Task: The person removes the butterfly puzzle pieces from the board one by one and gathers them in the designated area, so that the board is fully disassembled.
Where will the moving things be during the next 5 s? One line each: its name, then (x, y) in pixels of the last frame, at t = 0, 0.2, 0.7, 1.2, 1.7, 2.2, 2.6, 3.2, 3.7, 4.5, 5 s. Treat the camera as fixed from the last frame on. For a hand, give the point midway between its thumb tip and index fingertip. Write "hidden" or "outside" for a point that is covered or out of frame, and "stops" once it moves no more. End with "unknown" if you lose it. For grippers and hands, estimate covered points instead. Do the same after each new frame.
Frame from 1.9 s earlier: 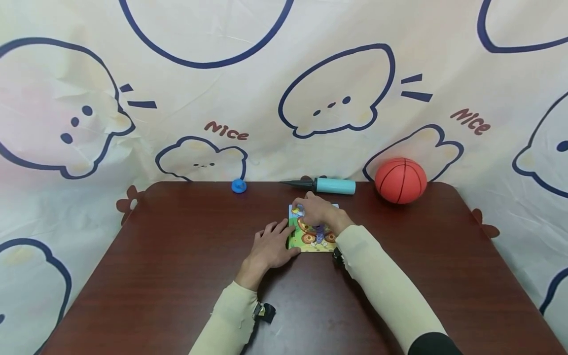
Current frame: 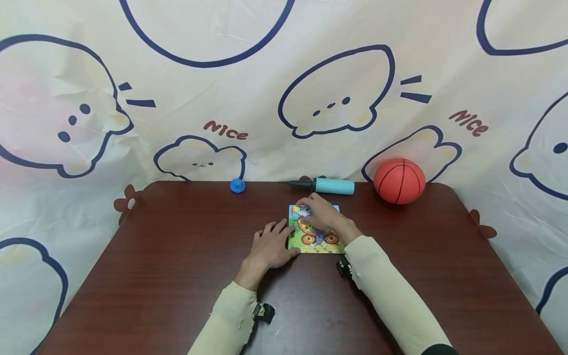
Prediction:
jigsaw piece with yellow sun: (300, 211) (300, 211) (301, 211) (306, 211) (312, 221) (315, 246) (310, 263) (306, 270) stops
right hand: (292, 212) (292, 213) (296, 211) (302, 211) (308, 225) (310, 245) (307, 262) (303, 270) (305, 258) (311, 231) (311, 219)

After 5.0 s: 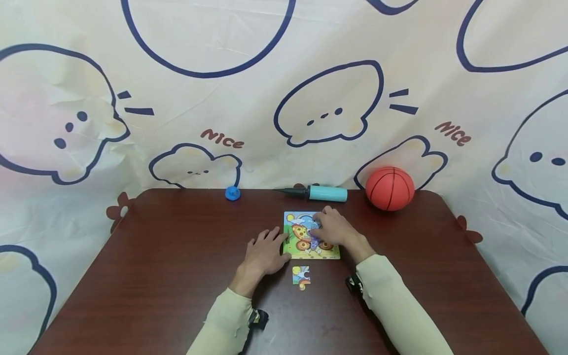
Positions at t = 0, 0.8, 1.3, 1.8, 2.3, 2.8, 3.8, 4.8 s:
blue jigsaw piece with rainbow: (308, 219) (308, 219) (308, 219) (307, 218) (307, 219) (308, 221) (311, 225) (323, 255)
right hand: (306, 225) (302, 222) (302, 222) (302, 221) (302, 219) (302, 221) (310, 226) (321, 256)

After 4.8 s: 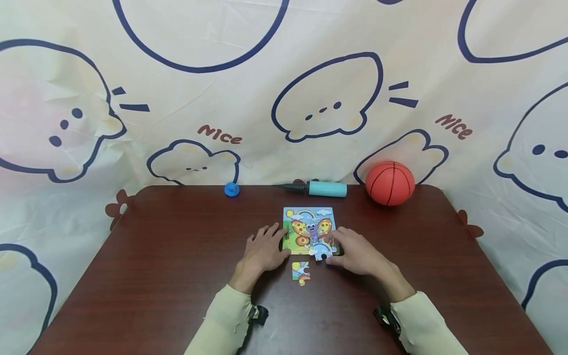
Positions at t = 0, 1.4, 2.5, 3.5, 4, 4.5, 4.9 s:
blue jigsaw piece with rainbow: (322, 251) (326, 269) stops
right hand: (320, 252) (327, 247) (323, 222) (320, 217) (317, 215) (319, 217) (326, 222)

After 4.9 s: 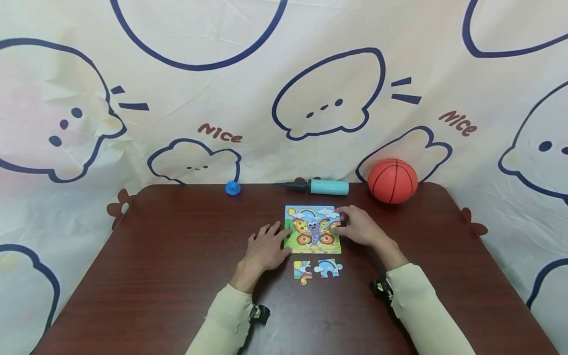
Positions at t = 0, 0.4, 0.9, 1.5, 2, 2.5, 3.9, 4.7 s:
jigsaw piece with white cloud: (333, 220) (340, 236) (349, 252) (355, 268) stops
right hand: (327, 221) (335, 238) (343, 255) (347, 267) (327, 249) (309, 240) (293, 229) (293, 229)

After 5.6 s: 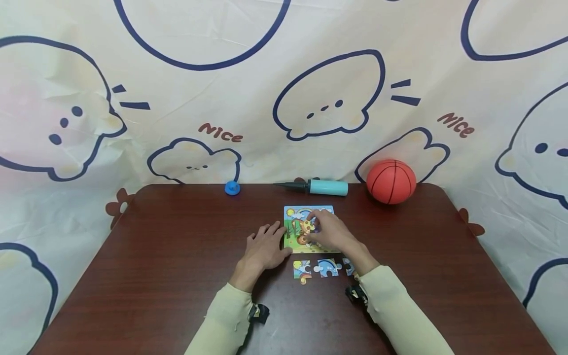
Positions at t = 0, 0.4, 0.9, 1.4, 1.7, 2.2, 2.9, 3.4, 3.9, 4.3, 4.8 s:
jigsaw piece with green tree and yellow wing: (303, 227) (308, 239) (313, 260) (311, 280) (309, 290) (306, 295) stops
right hand: (300, 230) (306, 242) (311, 262) (308, 282) (307, 293) (307, 299) (309, 277) (314, 258) (312, 245) (312, 234) (309, 229)

